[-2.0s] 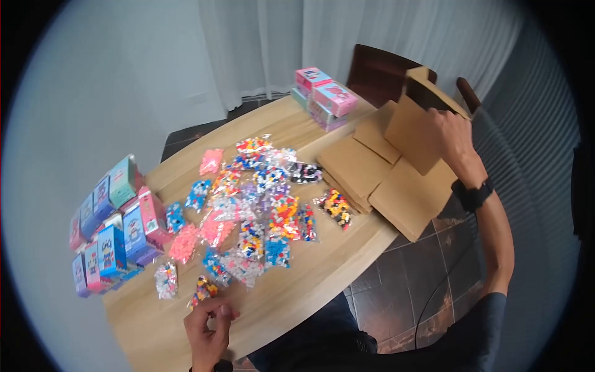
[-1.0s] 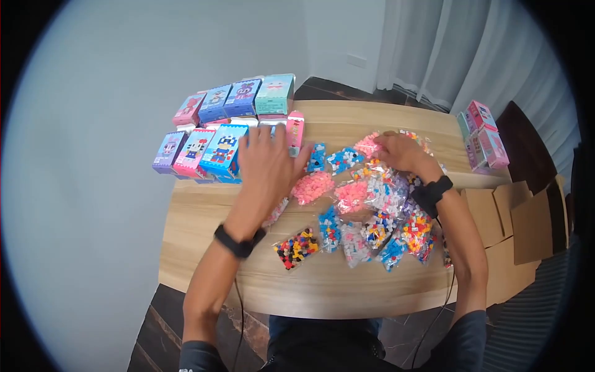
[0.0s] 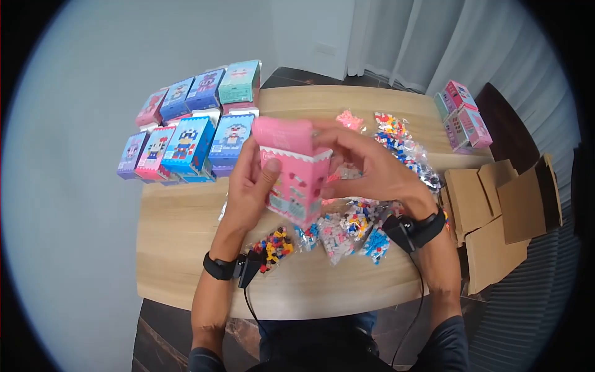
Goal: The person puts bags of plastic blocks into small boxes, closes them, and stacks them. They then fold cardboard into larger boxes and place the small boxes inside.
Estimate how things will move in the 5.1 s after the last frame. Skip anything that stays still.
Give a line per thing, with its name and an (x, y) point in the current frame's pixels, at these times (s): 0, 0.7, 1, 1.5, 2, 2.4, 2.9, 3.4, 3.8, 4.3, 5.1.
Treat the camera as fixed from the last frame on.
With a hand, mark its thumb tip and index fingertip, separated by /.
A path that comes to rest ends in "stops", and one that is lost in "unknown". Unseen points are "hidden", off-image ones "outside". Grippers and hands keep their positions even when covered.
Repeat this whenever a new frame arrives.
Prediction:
pink duck-picture box: (294, 177) (305, 192) (297, 177) (288, 163) (300, 170) (314, 189) (294, 169) (318, 205) (307, 200) (314, 175) (327, 191)
bag of pink blocks: (350, 121) (343, 125) (341, 125) (339, 126) (361, 72) (324, 150) hidden hidden hidden hidden hidden
left hand: (278, 161)/(266, 125) (299, 202)/(296, 157) (282, 179)/(260, 144) (270, 158)/(249, 136) (286, 169)/(265, 142) (299, 186)/(282, 138) (278, 170)/(231, 123) (299, 193)/(288, 148) (288, 180)/(274, 140) (328, 208)/(281, 141) (324, 221)/(314, 151)
right hand: (318, 189)/(305, 139) (344, 162)/(339, 149) (321, 146)/(314, 135) (337, 140)/(338, 120) (366, 85)/(365, 72) (341, 145)/(328, 128) (333, 158)/(322, 118) (339, 158)/(322, 110) (319, 175)/(302, 151) (347, 141)/(322, 130) (342, 155)/(323, 132)

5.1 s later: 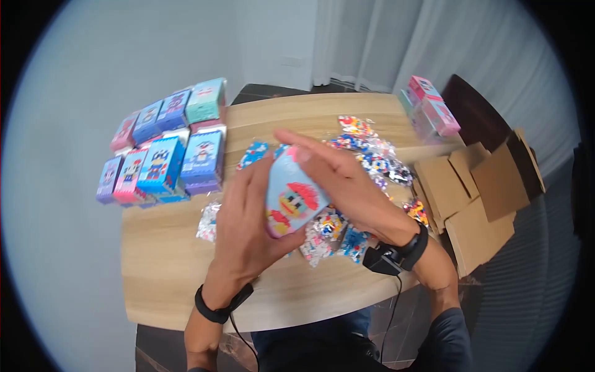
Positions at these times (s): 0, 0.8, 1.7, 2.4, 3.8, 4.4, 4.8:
pink duck-picture box: (293, 193) (354, 90) (387, 99) stops
periwinkle blue cat-picture box: (203, 157) (203, 157) (203, 157) (241, 149) (269, 188) (272, 199) (277, 209)
bag of blue and white blocks: (287, 152) (287, 152) (287, 152) (287, 152) (294, 152) (312, 90) (294, 152)
left hand: (294, 223)/(273, 155) (283, 213)/(231, 151) (218, 169)/(196, 145) (251, 170)/(221, 121) (272, 206)/(232, 158) (272, 213)/(237, 156) (278, 226)/(244, 157)
right hand: (300, 155)/(283, 137) (354, 126)/(360, 76) (363, 110)/(364, 111) (310, 204)/(294, 160) (296, 159)/(287, 140) (310, 113)/(315, 77) (305, 169)/(284, 127)

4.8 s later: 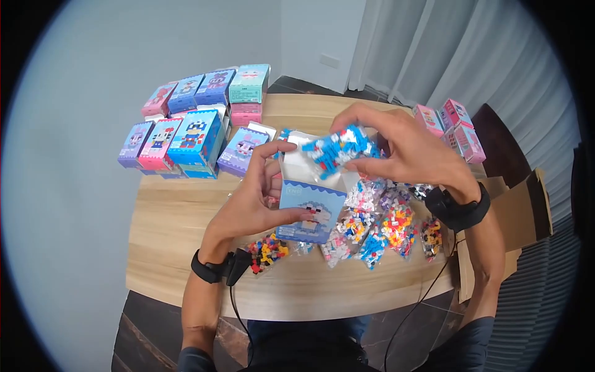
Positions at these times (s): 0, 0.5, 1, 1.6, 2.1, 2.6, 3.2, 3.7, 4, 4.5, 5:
periwinkle blue cat-picture box: (310, 203) (317, 207) (302, 186) (313, 200) (313, 198) (303, 183) (430, 119) (438, 148) (430, 144) (443, 152) (443, 152)
bag of blue and white blocks: (340, 151) (330, 177) hidden hidden hidden hidden hidden hidden hidden hidden hidden
bright blue hero-picture box: (196, 139) (196, 139) (196, 139) (196, 139) (196, 139) (196, 139) (196, 139) (196, 139) (202, 130) (296, 141) (304, 178)
left hand: (313, 219)/(292, 146) (316, 211)/(295, 129) (295, 174)/(279, 139) (308, 185)/(283, 135) (308, 181)/(296, 138) (270, 155)/(268, 141) (295, 165)/(283, 134) (311, 190)/(316, 167) (212, 129)/(189, 108) (304, 177)/(292, 125) (305, 184)/(271, 142)
right hand: (353, 170)/(339, 125) (336, 199)/(311, 151) (351, 155)/(344, 117) (331, 161)/(316, 146) (332, 160)/(317, 147) (328, 195)/(337, 143) (422, 140)/(437, 117) (432, 168)/(427, 149) (431, 156)/(431, 135) (362, 170)/(374, 130) (351, 187)/(358, 144)

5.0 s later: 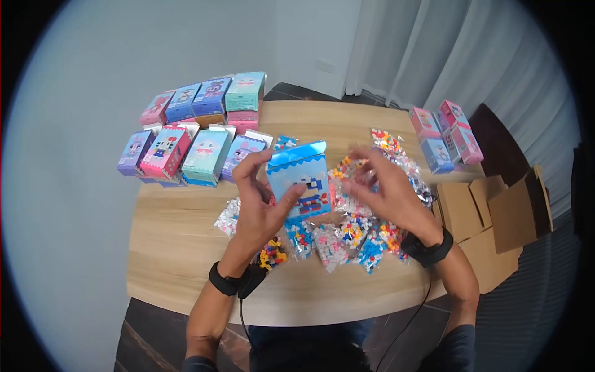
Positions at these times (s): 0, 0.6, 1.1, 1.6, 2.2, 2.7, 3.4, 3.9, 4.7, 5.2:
bright blue hero-picture box: (300, 184) (312, 194) (320, 227) (319, 215) (318, 207) (324, 191) (321, 187) (317, 202) (311, 212) (320, 204)
bag of white, pink and yellow blocks: (350, 202) (350, 195) (330, 168) (341, 171) (331, 168) (340, 156) (318, 153) hidden hidden hidden
left hand: (301, 190)/(266, 150) (312, 210)/(297, 174) (318, 226)/(294, 173) (319, 216)/(297, 164) (325, 208)/(295, 140) (335, 223)/(307, 161) (317, 206)/(279, 138) (307, 204)/(288, 155) (303, 192)/(297, 154) (311, 196)/(288, 155)
right hand: (347, 192)/(353, 150) (359, 207)/(338, 187) (348, 177)/(342, 135) (362, 174)/(343, 146) (340, 192)/(345, 150) (344, 159)/(345, 155) (333, 188)/(341, 124) (356, 155)/(345, 133) (333, 186)/(319, 161) (342, 174)/(332, 150)

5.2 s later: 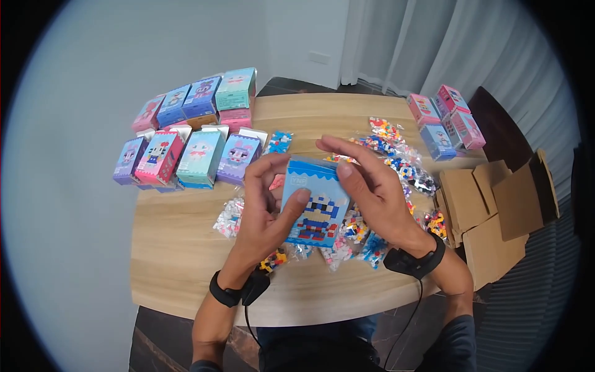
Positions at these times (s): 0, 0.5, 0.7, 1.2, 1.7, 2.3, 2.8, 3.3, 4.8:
bright blue hero-picture box: (315, 203) (316, 203) (315, 205) (306, 186) (413, 88) (429, 100) stops
purple rabbit-picture box: (238, 157) (238, 157) (238, 157) (238, 157) (238, 157) (238, 157) (250, 144) (252, 144) (294, 180)
bag of dark blue, red and white blocks: (377, 144) (377, 144) (377, 144) (377, 144) (377, 144) (377, 144) (377, 144) (377, 144) (360, 168)
left hand: (306, 195)/(279, 152) (305, 201)/(287, 168) (304, 197)/(282, 158) (290, 182)/(270, 155) (293, 179)/(287, 153) (268, 170)/(258, 147) (275, 170)/(261, 159) (263, 161)/(242, 125) (307, 204)/(264, 140)
right hand: (337, 169)/(325, 144) (333, 171)/(317, 157) (335, 171)/(316, 162) (332, 196)/(352, 130) (408, 106)/(424, 82) (407, 105)/(414, 94) (376, 196)/(374, 175) (374, 207)/(369, 187) (361, 189)/(354, 129)

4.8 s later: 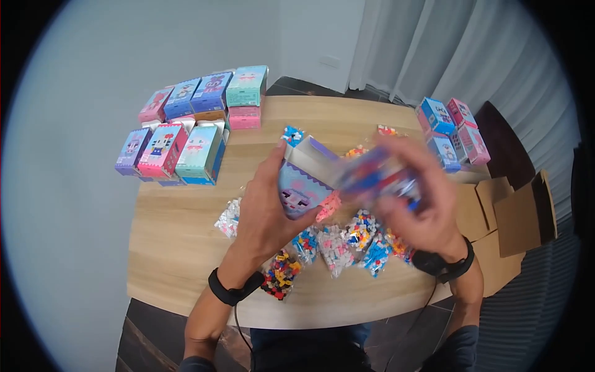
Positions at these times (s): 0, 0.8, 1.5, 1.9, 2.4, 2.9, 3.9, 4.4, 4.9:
purple rabbit-picture box: (303, 184) (305, 192) (302, 194) (297, 197) (322, 196) (376, 214) (463, 155) stops
bag of dark blue, red and white blocks: (374, 179) (316, 171) hidden hidden hidden hidden hidden hidden hidden
mint green box: (200, 153) (200, 153) (200, 153) (200, 153) (200, 153) (200, 153) (210, 136) (243, 155) (319, 198)
left hand: (314, 209)/(277, 142) (322, 218)/(277, 143) (328, 216)/(272, 144) (323, 218)/(275, 145) (319, 222)/(290, 150) (314, 222)/(329, 175) (226, 150)/(203, 128) (244, 180)/(234, 134) (305, 224)/(293, 165)
right hand: (375, 200)/(376, 141) (327, 177)/(324, 152) (314, 174)/(304, 133) (314, 172)/(299, 149) (319, 195)/(311, 142) (345, 249)/(348, 196) (425, 162)/(429, 144) (375, 230)/(375, 199) (354, 221)/(345, 191)

